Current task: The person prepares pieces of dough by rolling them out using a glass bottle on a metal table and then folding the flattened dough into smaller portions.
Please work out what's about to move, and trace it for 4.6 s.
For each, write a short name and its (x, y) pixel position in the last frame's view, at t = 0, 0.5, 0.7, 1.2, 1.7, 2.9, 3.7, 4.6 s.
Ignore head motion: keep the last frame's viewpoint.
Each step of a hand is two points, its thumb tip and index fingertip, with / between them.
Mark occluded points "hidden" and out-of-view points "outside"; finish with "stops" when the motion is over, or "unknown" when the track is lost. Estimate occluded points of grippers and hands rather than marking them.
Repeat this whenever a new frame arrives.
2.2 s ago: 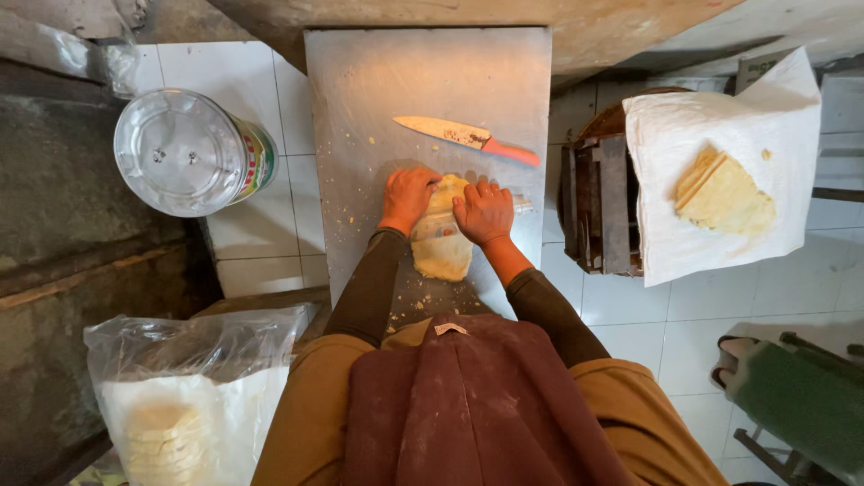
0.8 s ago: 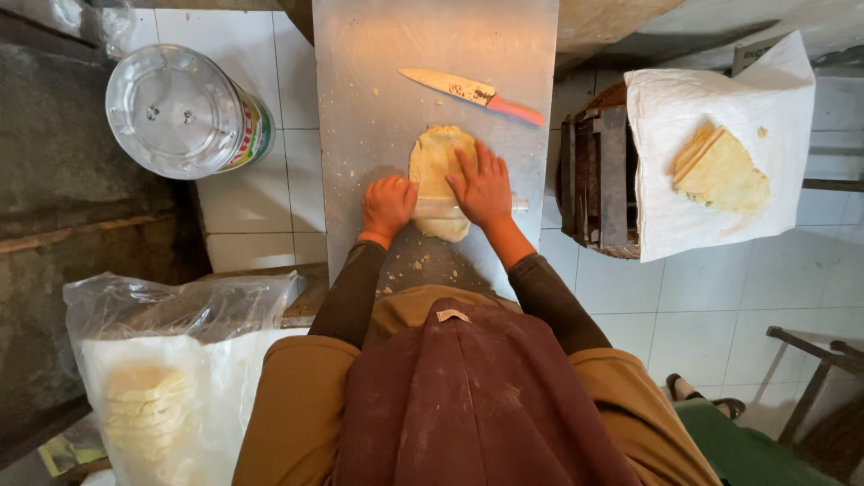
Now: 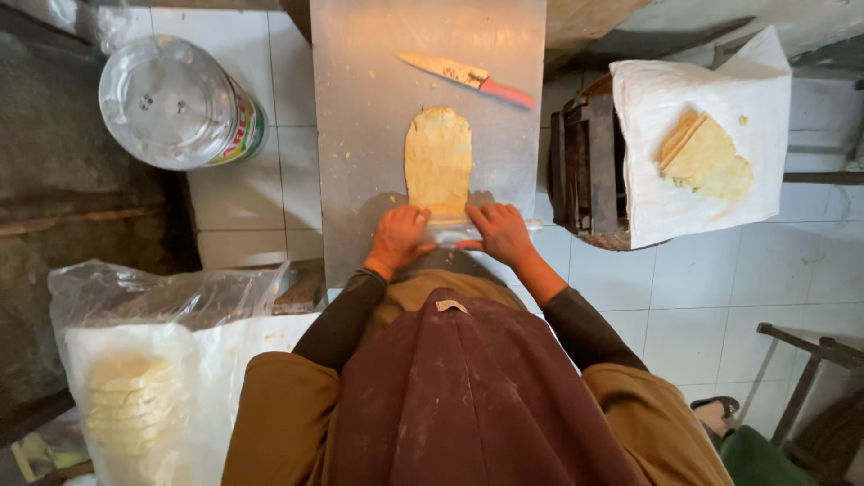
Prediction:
clear glass bottle: (466, 232) (462, 235) (462, 231) (462, 229) (461, 223) (456, 189) (452, 161) (462, 50)
left hand: (432, 249)/(427, 217) (437, 253)/(429, 224) (438, 251)/(425, 223) (433, 240)/(416, 209) (421, 207)/(419, 204) (411, 184)/(409, 187) (391, 134)/(393, 141) (415, 141)/(397, 129)
right hand: (459, 252)/(472, 214) (454, 248)/(465, 219) (453, 236)/(465, 217) (451, 222)/(469, 216) (462, 209)/(466, 207) (448, 190)/(456, 169) (439, 143)/(451, 137) (454, 73)/(466, 27)

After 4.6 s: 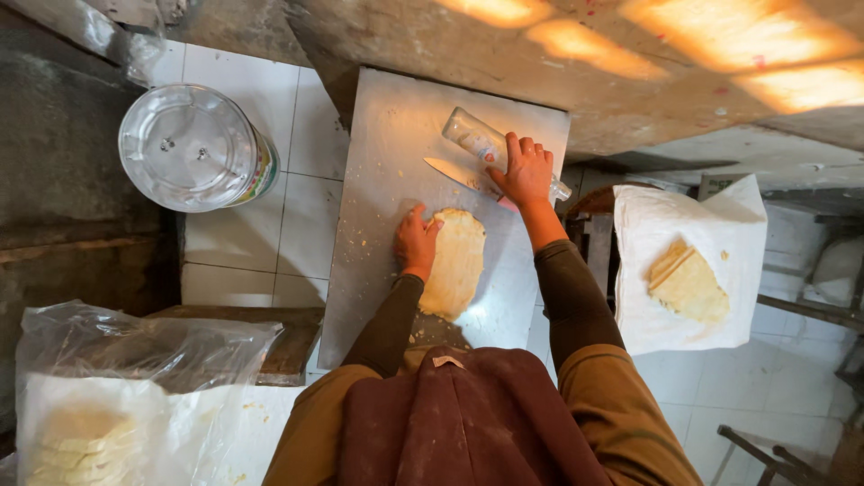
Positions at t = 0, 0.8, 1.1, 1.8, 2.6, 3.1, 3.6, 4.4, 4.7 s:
clear glass bottle: (499, 151) (477, 161) stops
flattened yellow dough: (452, 262) (450, 262) (451, 263) (478, 263) (455, 258) (454, 254) (452, 252) stops
left hand: (441, 223)/(425, 209) (448, 226)/(433, 215) (453, 234)/(437, 215) (468, 261)/(461, 246) (426, 304)/(421, 281) (433, 306)/(431, 290) (431, 301)/(431, 292) (431, 263)/(423, 251) (441, 223)/(437, 203)
right hand: (490, 171)/(508, 136) (463, 227)/(476, 209) (462, 239)/(477, 221) (492, 268)/(495, 255) (461, 318)/(463, 299) (445, 310)/(450, 305) (440, 301)/(449, 298) (472, 233)/(476, 224) (462, 213)/(467, 207)

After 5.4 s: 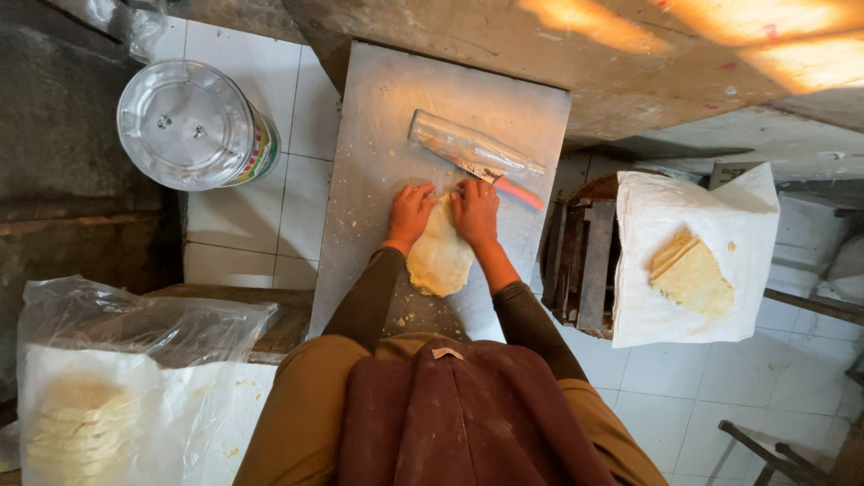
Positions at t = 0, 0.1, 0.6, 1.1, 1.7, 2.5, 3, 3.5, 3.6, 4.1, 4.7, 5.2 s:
clear glass bottle: (473, 147) (473, 147) (473, 147) (478, 145) (452, 279) (462, 242) (465, 183) (462, 225) (461, 225) (468, 276) (464, 322) (466, 291)
flattened yellow dough: (440, 244) (439, 244) (439, 243) (440, 241) (443, 242) (445, 238) (441, 233) (445, 236) (445, 233) (457, 239) stops
left hand: (435, 200)/(433, 191) (433, 196)/(431, 190) (429, 206)/(428, 192) (413, 200)/(409, 186) (416, 273)/(414, 257) (420, 229)/(417, 225) (417, 144)/(410, 154) (423, 204)/(417, 204) (423, 200)/(416, 203) (432, 277)/(431, 255) (439, 338)/(440, 306) (435, 307)/(433, 279)
right hand: (452, 195)/(459, 184) (444, 194)/(449, 174) (437, 191)/(437, 165) (467, 162)/(481, 123) (445, 281)/(450, 258) (458, 251)/(470, 230) (465, 158)/(474, 153) (472, 203)/(484, 181) (465, 196)/(475, 169) (460, 286)/(467, 258) (471, 340)/(468, 311) (466, 312)/(462, 284)

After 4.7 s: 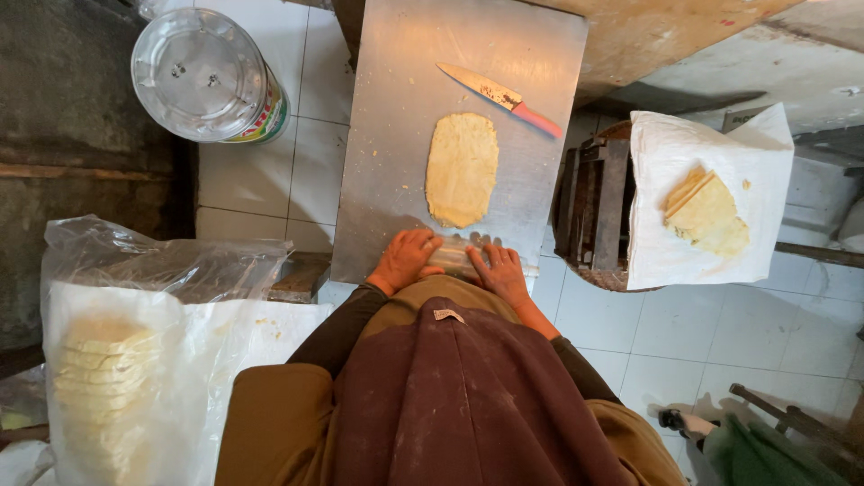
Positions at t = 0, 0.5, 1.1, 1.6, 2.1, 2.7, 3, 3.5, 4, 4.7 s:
clear glass bottle: (466, 259) (468, 229) (465, 224) (468, 212) (467, 199) (463, 159) (464, 142) (464, 151) (464, 131) (462, 148)
flattened yellow dough: (460, 170) (456, 167) (457, 166) (455, 167) (452, 164) (443, 168) stops
left hand: (441, 271)/(441, 238) (437, 244)/(434, 214) (440, 237)/(435, 207) (441, 222)/(433, 190) (432, 197)/(430, 180) (424, 126)/(418, 139) (424, 113)/(417, 121) (426, 125)/(419, 128) (424, 103)/(417, 102) (436, 135)/(431, 118)
right hand: (473, 275)/(469, 244) (468, 247)/(463, 217) (444, 236)/(468, 213) (445, 217)/(466, 194) (458, 196)/(468, 181) (458, 127)/(469, 136) (465, 105)/(473, 111) (462, 122)/(472, 123) (466, 97)/(479, 82) (456, 126)/(470, 87)

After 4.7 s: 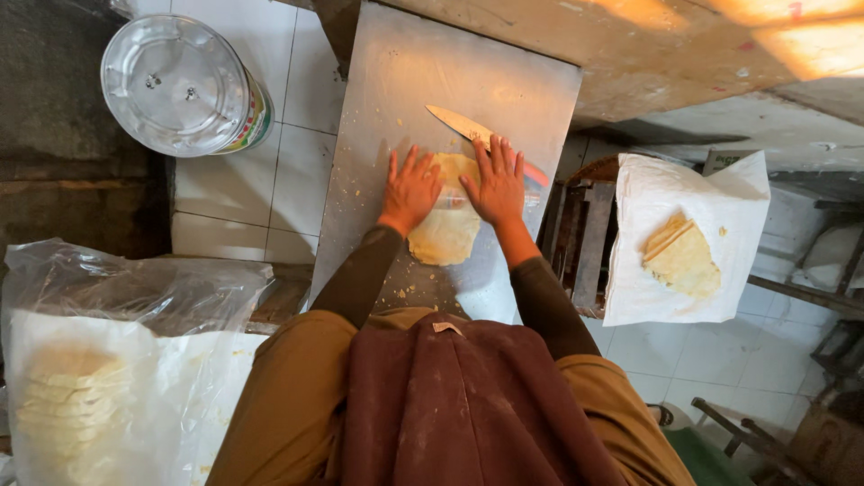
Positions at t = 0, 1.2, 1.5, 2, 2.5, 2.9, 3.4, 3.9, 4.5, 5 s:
clear glass bottle: (467, 196) (461, 280) (463, 250) (460, 260) (468, 210) (530, 112) (482, 97) (477, 111) stops
pink-handled kitchen knife: (485, 139) (485, 139) (485, 139) (485, 139) (485, 139) (485, 139) (485, 139) (496, 150) (510, 216) (483, 227)
left hand: (442, 184)/(437, 166) (424, 298)/(430, 277) (419, 237)/(415, 225) (422, 261)/(420, 247) (392, 195)/(387, 180) (425, 256)/(425, 228) (428, 257)/(425, 227) (428, 258)/(421, 225) (430, 290)/(427, 258) (433, 290)/(428, 258)
right hand: (463, 177)/(480, 141) (448, 302)/(456, 270) (444, 254)/(457, 226) (445, 264)/(461, 238) (450, 224)/(460, 192) (498, 132)/(505, 95) (460, 115)/(460, 75) (506, 177)/(504, 155) (513, 233)/(515, 222) (487, 235)/(490, 232)

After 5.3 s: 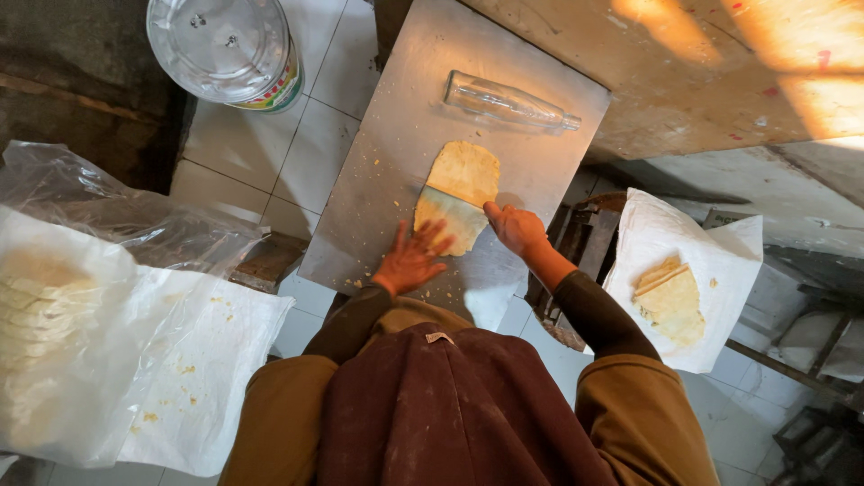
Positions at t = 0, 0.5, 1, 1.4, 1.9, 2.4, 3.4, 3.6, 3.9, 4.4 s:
pink-handled kitchen knife: (486, 211) (483, 211) (519, 225) (550, 237) (530, 171) (523, 166) stops
flattened yellow dough: (456, 198) (456, 198) (456, 198) (456, 198) (456, 191) (462, 196) (469, 161) (468, 165) (472, 161) (577, 223)
left hand: (445, 268)/(452, 235) (461, 258)/(469, 228) (459, 254)/(468, 226) (460, 254)/(469, 225) (439, 204)/(417, 177) (447, 232)/(440, 222) (438, 175)/(427, 154) (434, 176)/(425, 157) (408, 195)/(406, 182) (401, 206)/(402, 196)
right hand: (494, 219)/(497, 216) (500, 221)/(500, 219) (541, 236)/(540, 234) (573, 249)/(569, 246) (538, 190)/(543, 181) (474, 230)/(473, 206) (489, 174)/(505, 173) (484, 167)/(495, 175) (479, 162)/(494, 163) (591, 226)/(599, 215)

